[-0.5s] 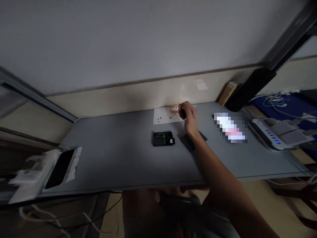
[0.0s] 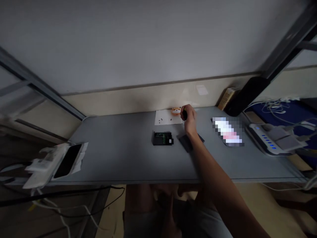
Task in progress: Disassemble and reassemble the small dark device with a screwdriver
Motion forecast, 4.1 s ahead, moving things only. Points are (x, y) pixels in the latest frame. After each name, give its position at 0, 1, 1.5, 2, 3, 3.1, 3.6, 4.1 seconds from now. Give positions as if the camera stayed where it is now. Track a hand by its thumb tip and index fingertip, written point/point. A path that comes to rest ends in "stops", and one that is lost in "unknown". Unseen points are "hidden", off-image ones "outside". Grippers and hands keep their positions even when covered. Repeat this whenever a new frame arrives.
black and yellow screwdriver: (184, 115) (190, 115) (189, 123) (193, 126) (191, 125) (192, 123) (192, 133) (191, 133)
green and black circuit board: (164, 138) (164, 138) (164, 138) (164, 138) (166, 138) (166, 137) (165, 135) (172, 156)
dark gray device cover: (187, 143) (187, 143) (187, 143) (187, 143) (187, 143) (183, 140) (182, 141) (182, 135)
right hand: (189, 101)/(182, 114) (195, 103)/(187, 114) (180, 119)/(180, 123) (185, 124)/(186, 126) (185, 121)/(186, 124) (186, 120)/(187, 123) (185, 132)/(183, 131) (185, 131)/(185, 131)

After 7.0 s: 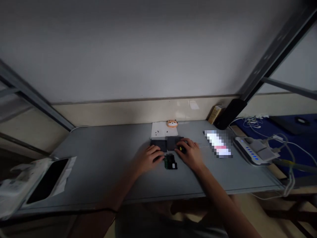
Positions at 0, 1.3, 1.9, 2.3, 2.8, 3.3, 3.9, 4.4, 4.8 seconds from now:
left hand: (161, 155)/(163, 155) (153, 149)/(155, 146) (160, 159)/(159, 157) (160, 156)/(159, 154) (153, 150)/(153, 139) (151, 150)/(152, 138) stops

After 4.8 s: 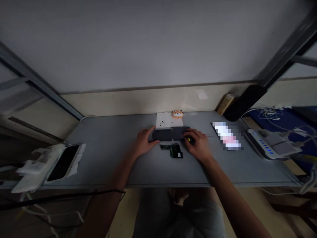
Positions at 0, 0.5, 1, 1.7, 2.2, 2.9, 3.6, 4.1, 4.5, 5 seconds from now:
left hand: (157, 140)/(155, 127) (158, 140)/(156, 127) (157, 138)/(156, 127) (157, 140)/(156, 128) (156, 140)/(156, 128) (156, 138)/(155, 127) (151, 134)/(154, 128) stops
right hand: (186, 138)/(182, 137) (186, 138)/(182, 134) (184, 139)/(182, 135) (187, 140)/(182, 135) (188, 140)/(182, 135) stops

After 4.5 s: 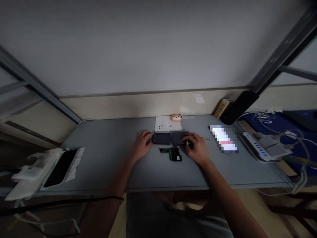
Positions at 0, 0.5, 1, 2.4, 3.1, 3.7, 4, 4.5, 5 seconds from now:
black and yellow screwdriver: (190, 143) (190, 143) (189, 143) (191, 142) (191, 143) (190, 143) (191, 143) (185, 160) (182, 160)
right hand: (188, 145)/(181, 140) (188, 145)/(181, 141) (188, 146)/(181, 141) (190, 144)/(183, 139) (190, 145)/(183, 140) (189, 145)/(182, 140) (190, 144)/(183, 140) (184, 161)/(175, 156) (174, 158)/(173, 153)

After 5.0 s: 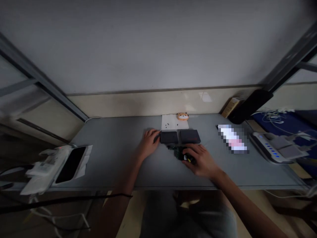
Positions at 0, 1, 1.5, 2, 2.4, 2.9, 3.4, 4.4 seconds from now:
black and yellow screwdriver: (191, 159) (179, 139) (205, 123) (189, 119) (188, 120) (189, 120) (187, 123) (188, 125)
green and black circuit board: (179, 151) (169, 137) (171, 137) stops
left hand: (158, 137)/(161, 132) (158, 137)/(161, 133) (166, 129)/(168, 122) (173, 144)/(174, 130) (172, 143)/(175, 130) (172, 143)/(175, 130) (171, 144)/(171, 135) (172, 143)/(170, 137)
right hand: (182, 158)/(181, 153) (174, 142)/(171, 138) (197, 116)/(191, 118) (189, 111)/(188, 119) (189, 113)/(187, 119) (192, 111)/(190, 119) stops

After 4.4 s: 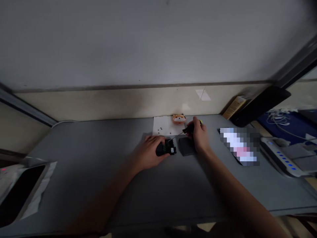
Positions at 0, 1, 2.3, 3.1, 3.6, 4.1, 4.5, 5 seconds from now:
black and yellow screwdriver: (187, 131) (185, 132) (184, 136) (177, 131) (178, 133) (178, 131) (180, 127) (183, 133)
left hand: (166, 153)/(164, 146) (165, 142)/(165, 144) (169, 155)/(170, 140) (169, 153)/(169, 147) stops
right hand: (194, 113)/(188, 126) (193, 113)/(186, 127) (185, 123)/(184, 134) (167, 128)/(175, 134) (172, 123)/(173, 128) (180, 117)/(179, 124) (187, 112)/(177, 120) (183, 117)/(179, 126)

